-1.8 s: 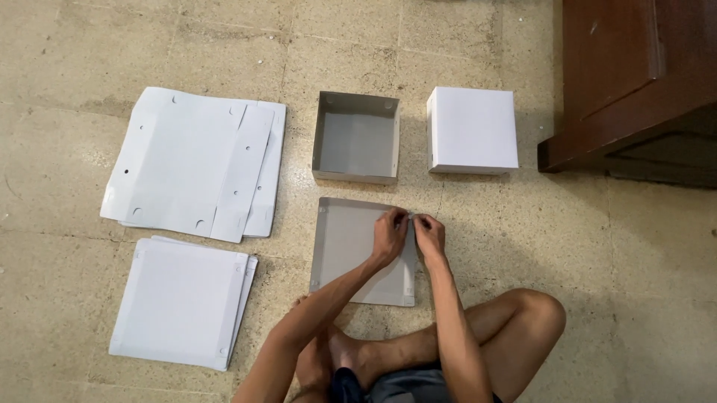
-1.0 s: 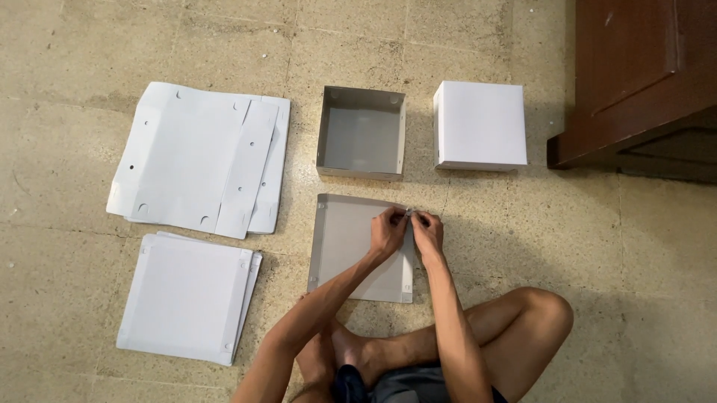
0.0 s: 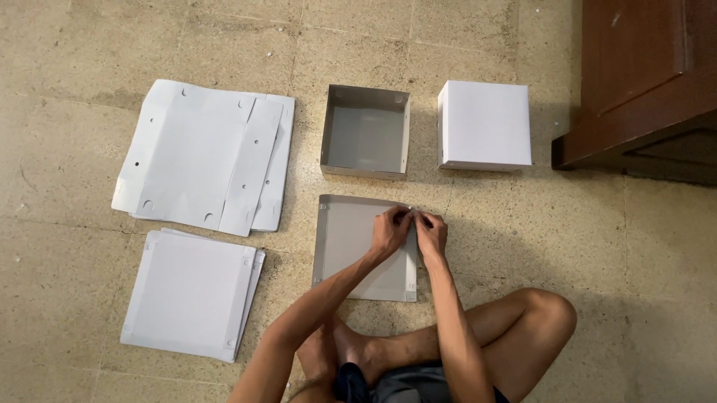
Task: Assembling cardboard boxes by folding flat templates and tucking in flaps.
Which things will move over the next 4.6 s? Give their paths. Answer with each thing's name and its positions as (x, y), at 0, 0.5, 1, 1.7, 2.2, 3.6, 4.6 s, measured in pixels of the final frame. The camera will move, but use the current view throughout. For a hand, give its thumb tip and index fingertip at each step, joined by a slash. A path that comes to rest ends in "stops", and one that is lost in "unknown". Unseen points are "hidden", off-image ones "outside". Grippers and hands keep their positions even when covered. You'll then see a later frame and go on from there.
left hand: (412, 216)/(411, 213) (410, 216)/(411, 213) (409, 216)/(411, 214) (404, 223)/(409, 217) (322, 218)/(309, 204) (324, 208)/(326, 202) (327, 206)/(329, 200)
right hand: (417, 214)/(415, 214) (417, 213)/(413, 214) (416, 213)/(409, 227) (408, 213)/(412, 210) (410, 214)/(410, 213) (404, 207)/(396, 202) (403, 212)/(396, 205)

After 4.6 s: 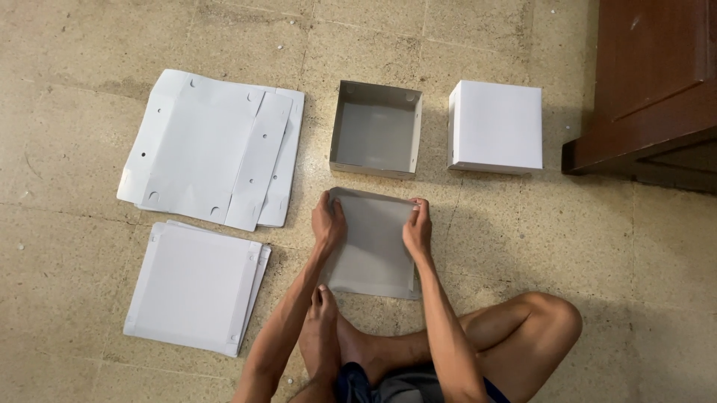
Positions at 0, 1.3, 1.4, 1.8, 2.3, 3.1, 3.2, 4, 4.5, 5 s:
shallow gray cardboard box lid: (371, 244) (363, 238) (364, 238) (366, 238) (374, 232) (370, 225) (370, 224) (366, 220) (374, 215) (368, 216)
deep gray open cardboard box: (376, 129) (376, 129) (376, 129) (376, 129) (376, 129) (384, 115) stops
left hand: (338, 201)/(340, 194) (415, 222)/(423, 220) (415, 223)/(424, 221) (422, 238)/(428, 238) (413, 219)/(416, 205) (367, 160)/(357, 140) (370, 177)/(362, 159) (406, 274)/(401, 272) (404, 270)/(399, 270) (398, 263)/(393, 270)
right hand: (415, 209)/(408, 202) (425, 247)/(423, 250) (432, 243)/(431, 243) (431, 247)/(431, 244) (419, 268)/(422, 269) (410, 264)/(409, 264) (410, 264)/(409, 264) (402, 263)/(408, 262) (408, 262)/(408, 261) (403, 267)/(399, 268)

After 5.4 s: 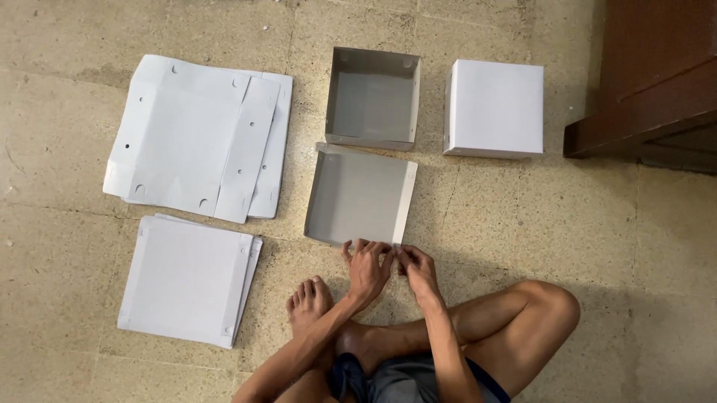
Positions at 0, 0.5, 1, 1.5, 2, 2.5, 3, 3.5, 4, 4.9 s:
shallow gray cardboard box lid: (361, 198) (360, 200) (359, 200) (359, 200) (356, 200) (356, 200) (353, 202) (357, 205) (363, 212) (367, 215)
left hand: (392, 249)/(389, 254) (386, 251)/(389, 250) (385, 249)/(388, 250) (387, 250)/(389, 251) (390, 252)/(392, 250) (387, 253)/(390, 246) (379, 253)/(379, 242) (307, 242)/(304, 238) (317, 252)/(311, 256) (327, 264)/(323, 243)
right hand: (397, 251)/(393, 255) (393, 251)/(390, 254) (394, 251)/(392, 254) (394, 249)/(391, 251) (395, 248)/(391, 250) (395, 248)/(392, 253) (389, 244)/(393, 254) (391, 251)/(395, 265) (398, 259)/(402, 272) (395, 266)/(407, 266)

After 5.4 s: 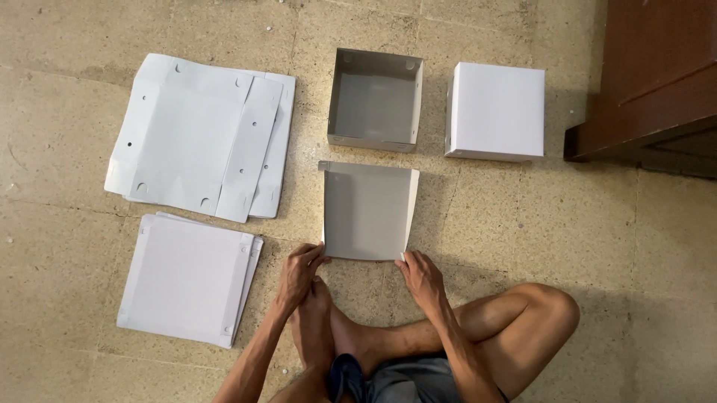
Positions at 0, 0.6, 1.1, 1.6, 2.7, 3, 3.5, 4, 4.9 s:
shallow gray cardboard box lid: (369, 212) (370, 204) (368, 204) (365, 199) (361, 203) stops
left hand: (330, 258)/(326, 247) (387, 184)/(387, 181) (412, 164)/(419, 162) (418, 170)/(416, 168) (410, 184)/(412, 181) (409, 183)/(410, 180) (406, 187)/(409, 184) (408, 193)/(415, 183) (351, 182)/(348, 165)
right hand: (394, 263)/(405, 268) (426, 197)/(426, 203) (422, 185)/(418, 193) (421, 188)/(418, 194) (420, 179)/(413, 180) (418, 179)/(411, 183) (414, 179)/(412, 186) (417, 182)/(413, 187) (405, 184)/(413, 176)

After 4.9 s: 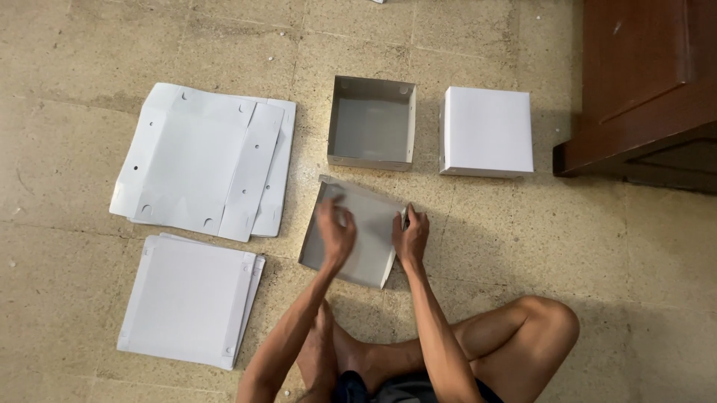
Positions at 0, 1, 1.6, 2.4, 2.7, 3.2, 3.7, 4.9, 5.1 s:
shallow gray cardboard box lid: (352, 233) (350, 242) (351, 241) (356, 253) (356, 254) (357, 253) (357, 254) (354, 252) (356, 234)
left hand: (346, 211)/(343, 195) (315, 192)/(323, 190) (322, 200)/(329, 184) (322, 203)/(335, 204) (322, 204)/(336, 207) (325, 200)/(338, 206) (325, 201)/(338, 207) (330, 200)/(330, 204) (351, 178)/(348, 183)
right hand: (398, 213)/(406, 206) (400, 219)/(386, 208) (401, 219)/(389, 206) (401, 217)/(389, 212) (399, 220)/(390, 214) (400, 221)/(391, 217) (401, 222)/(393, 219) (401, 217)/(391, 214) (407, 225)/(402, 219)

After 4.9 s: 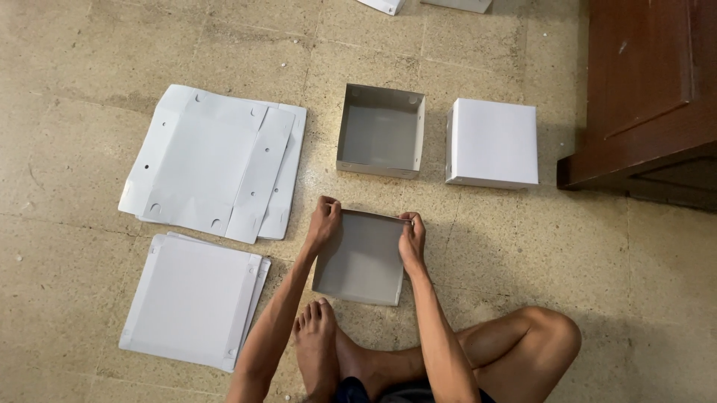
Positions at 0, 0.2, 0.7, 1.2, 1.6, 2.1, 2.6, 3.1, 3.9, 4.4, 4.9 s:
shallow gray cardboard box lid: (361, 256) (363, 238) (369, 263) (349, 258) (364, 244) (366, 231) (361, 224) (353, 219) stops
left hand: (338, 204)/(338, 207) (360, 183)/(356, 187) (420, 259)/(423, 242) (398, 268)/(379, 237) (386, 288)/(394, 261) (383, 297)/(372, 286) (379, 292)/(364, 284) (353, 301)/(345, 293) (365, 284)/(362, 276) (383, 272)/(384, 266) (366, 291)/(364, 281)
right hand: (408, 223)/(398, 220) (413, 231)/(409, 225) (443, 252)/(435, 246) (422, 246)/(417, 240) (416, 261)/(413, 261) (405, 271)/(407, 273) (396, 275)/(390, 279) (391, 267)/(388, 276) (388, 266)/(384, 269) stops

